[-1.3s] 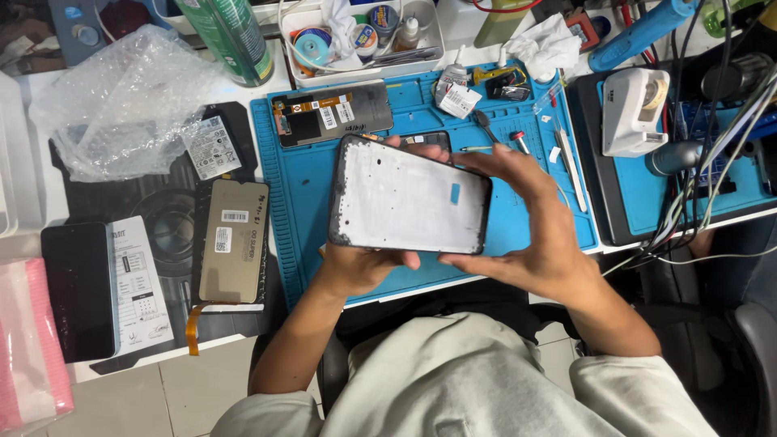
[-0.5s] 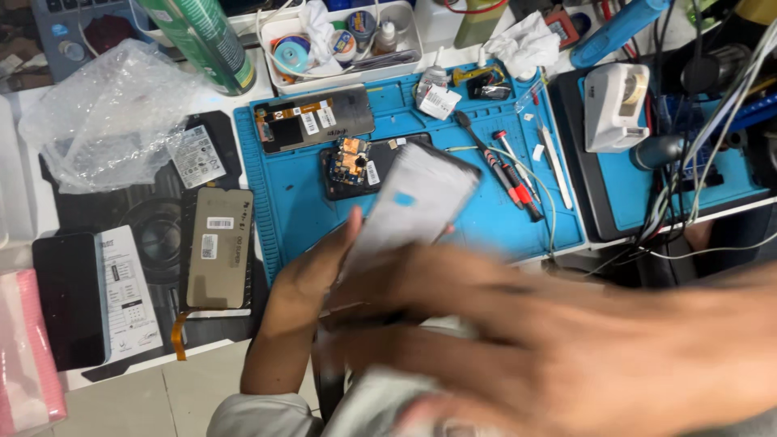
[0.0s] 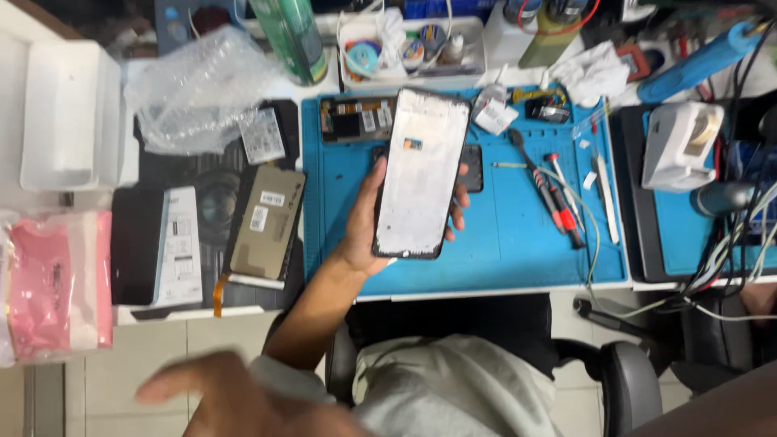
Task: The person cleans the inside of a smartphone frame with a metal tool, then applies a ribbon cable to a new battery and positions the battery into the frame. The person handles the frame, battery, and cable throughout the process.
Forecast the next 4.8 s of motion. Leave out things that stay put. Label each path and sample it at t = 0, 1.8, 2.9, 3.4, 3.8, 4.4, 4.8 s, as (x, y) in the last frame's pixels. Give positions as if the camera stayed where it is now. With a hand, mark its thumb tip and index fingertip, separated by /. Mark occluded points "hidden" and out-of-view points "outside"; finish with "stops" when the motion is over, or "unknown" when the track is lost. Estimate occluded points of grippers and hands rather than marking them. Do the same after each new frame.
black-edged silver phone frame: (421, 174) hidden hidden (400, 186) (383, 189) (416, 212) (415, 214)
right hand: outside/(296, 360) outside outside (539, 283)/(541, 279) (513, 216)/(514, 223) (608, 202)/(617, 207) (578, 194)/(586, 203)

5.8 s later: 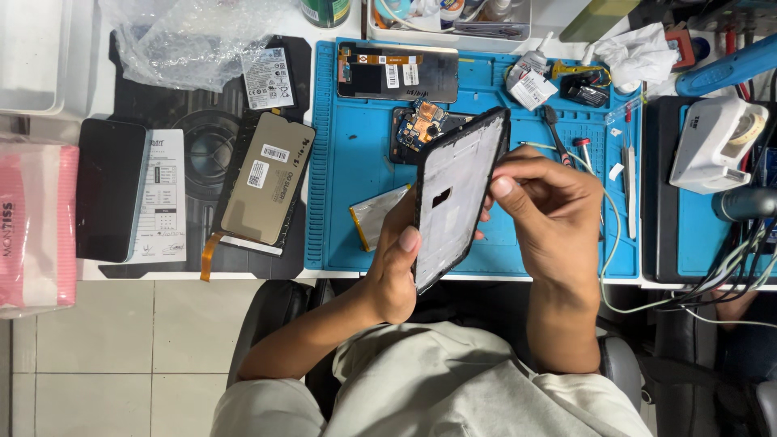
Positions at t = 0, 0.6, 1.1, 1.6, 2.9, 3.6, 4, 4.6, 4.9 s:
black-edged silver phone frame: (456, 199) (449, 202) (434, 195) (433, 194) (388, 144) (113, 211) (160, 287) (439, 276) (455, 246)
gold-backed display panel with orange ribbon cable: (267, 178) (267, 178) (267, 178) (267, 178) (267, 178) (267, 178) (267, 178) (282, 171) (277, 169)
left hand: (407, 230)/(471, 182) (401, 224)/(455, 178) (372, 195)/(465, 190) (374, 180)/(466, 191) (362, 189)/(396, 104) (243, 247)/(130, 180) (264, 292)/(137, 251) (438, 303)/(425, 247) (459, 268)/(456, 249)
right hand: (494, 187)/(492, 176) (494, 193)/(489, 186) (486, 201)/(485, 192) (492, 206)/(487, 192) (603, 148)/(615, 153) (356, 208)/(345, 122) (311, 156)/(313, 108) (298, 151)/(316, 105) (296, 148)/(317, 106)

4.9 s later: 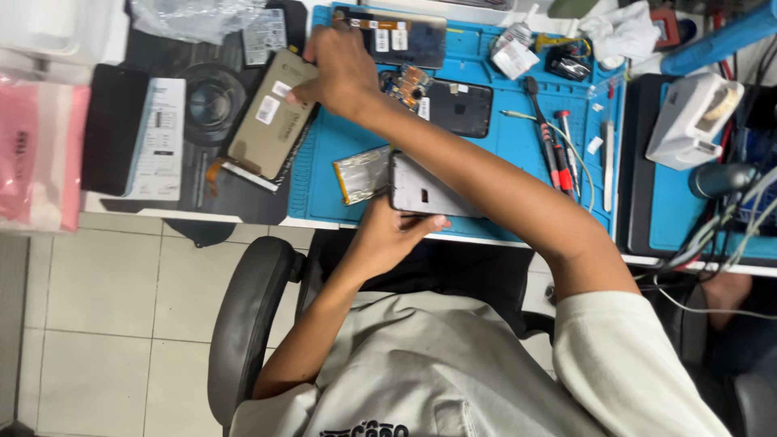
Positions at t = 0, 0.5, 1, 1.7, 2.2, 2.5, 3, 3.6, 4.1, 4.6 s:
gold-backed display panel with orange ribbon cable: (274, 115) (276, 101) outside (498, 50) (493, 104) (493, 150) (515, 163) (514, 162) (505, 166) (501, 173)
left hand: (440, 220)/(439, 203) (431, 215)/(446, 218) (392, 224)/(418, 237) (483, 154)/(497, 131) (508, 126)/(503, 41) (502, 166)/(489, 74) (508, 196)/(464, 104) (506, 204)/(459, 110) (498, 216)/(464, 114) (495, 221)/(464, 120)
right hand: (295, 101)/(318, 62) (288, 87)/(301, 49) outside (492, 93)/outside (538, 129)/(579, 112) (510, 139)/(540, 124) (502, 141)/(533, 116) (501, 134)/(532, 109) (506, 132)/(534, 114) (504, 140)/(534, 120)

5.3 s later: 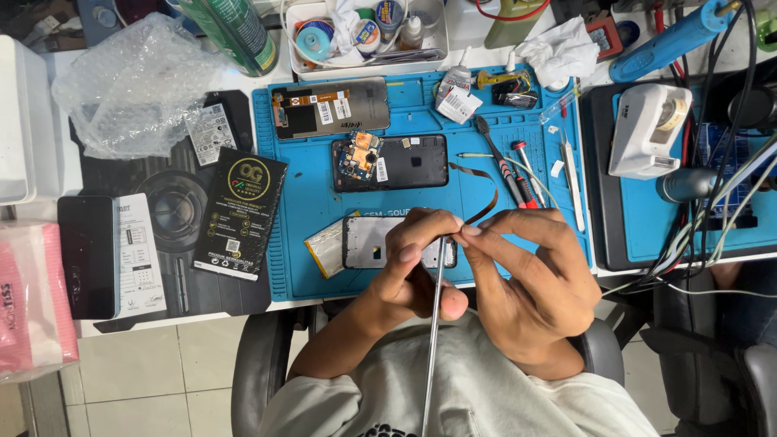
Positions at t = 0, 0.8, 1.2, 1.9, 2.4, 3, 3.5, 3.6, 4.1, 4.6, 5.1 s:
gold-backed display panel with orange ribbon cable: (433, 334) (428, 334) (424, 334) (390, 327) (267, 217) (320, 161) (378, 140) (389, 144) (432, 146) (447, 159) (463, 161)
left hand: (457, 323)/(407, 253) (456, 323)/(408, 250) (454, 320)/(405, 250) (432, 269)/(415, 197) (338, 167)/(322, 122) (376, 175)/(348, 122) (418, 172)/(380, 124) (421, 175)/(380, 124) (422, 237)/(416, 117) (447, 264)/(417, 139) (457, 260)/(424, 151)
right hand: (457, 233)/(477, 226) (459, 233)/(479, 226) (456, 231)/(476, 227) (453, 232)/(468, 225) (529, 187)/(528, 180) (561, 171)/(577, 167) (535, 204)/(540, 184) (525, 211)/(532, 190) (475, 259)/(495, 206) (460, 277)/(471, 248) (470, 216)/(462, 203)

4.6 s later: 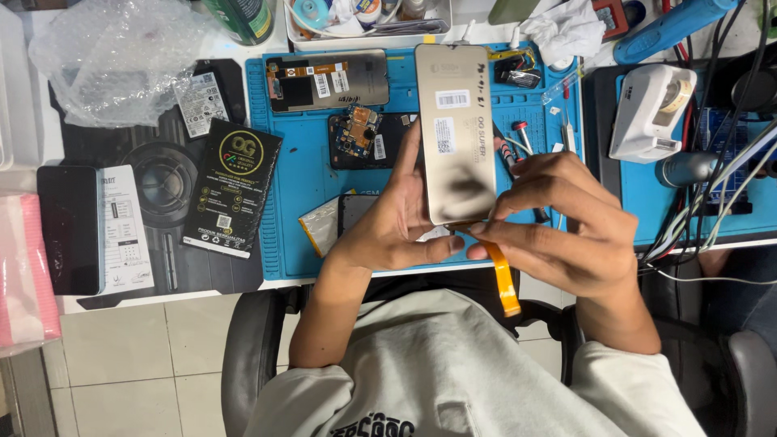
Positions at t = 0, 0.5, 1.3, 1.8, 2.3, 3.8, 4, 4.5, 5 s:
gold-backed display panel with orange ribbon cable: (456, 134) (471, 138) (468, 140) (465, 142) (466, 145) (471, 157) stops
left hand: (451, 243)/(424, 113) (460, 241)/(430, 128) (456, 240)/(427, 128) (456, 239)/(425, 127) (456, 240)/(431, 130) (458, 245)/(438, 141) stops
right hand: (467, 254)/(481, 224) (477, 193)/(470, 180) (472, 193)/(479, 179) (450, 162)/(463, 150) (468, 178)/(469, 173) (449, 130)/(468, 64) (451, 130)/(463, 62) (451, 129)/(458, 68) (451, 129)/(459, 68)

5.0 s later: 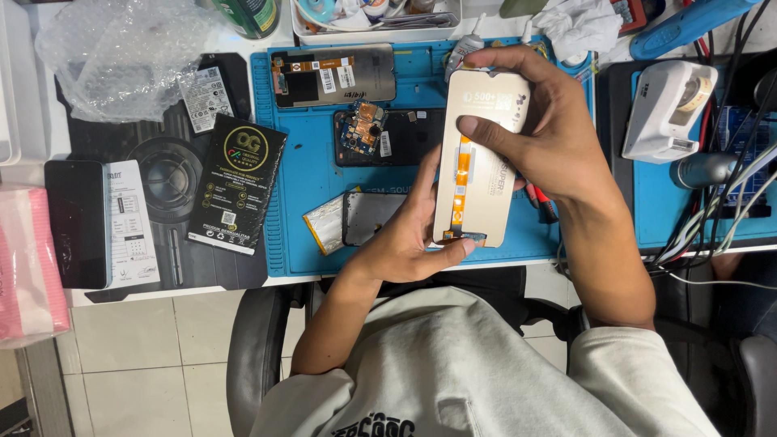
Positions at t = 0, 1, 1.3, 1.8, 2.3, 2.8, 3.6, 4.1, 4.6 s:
left hand: (471, 245)/(448, 139) (471, 242)/(448, 138) (472, 240)/(453, 137) (475, 239)/(463, 140) (475, 238)/(465, 140) (473, 243)/(454, 139) (475, 237)/(457, 135) (476, 235)/(466, 136) (478, 234)/(468, 136)

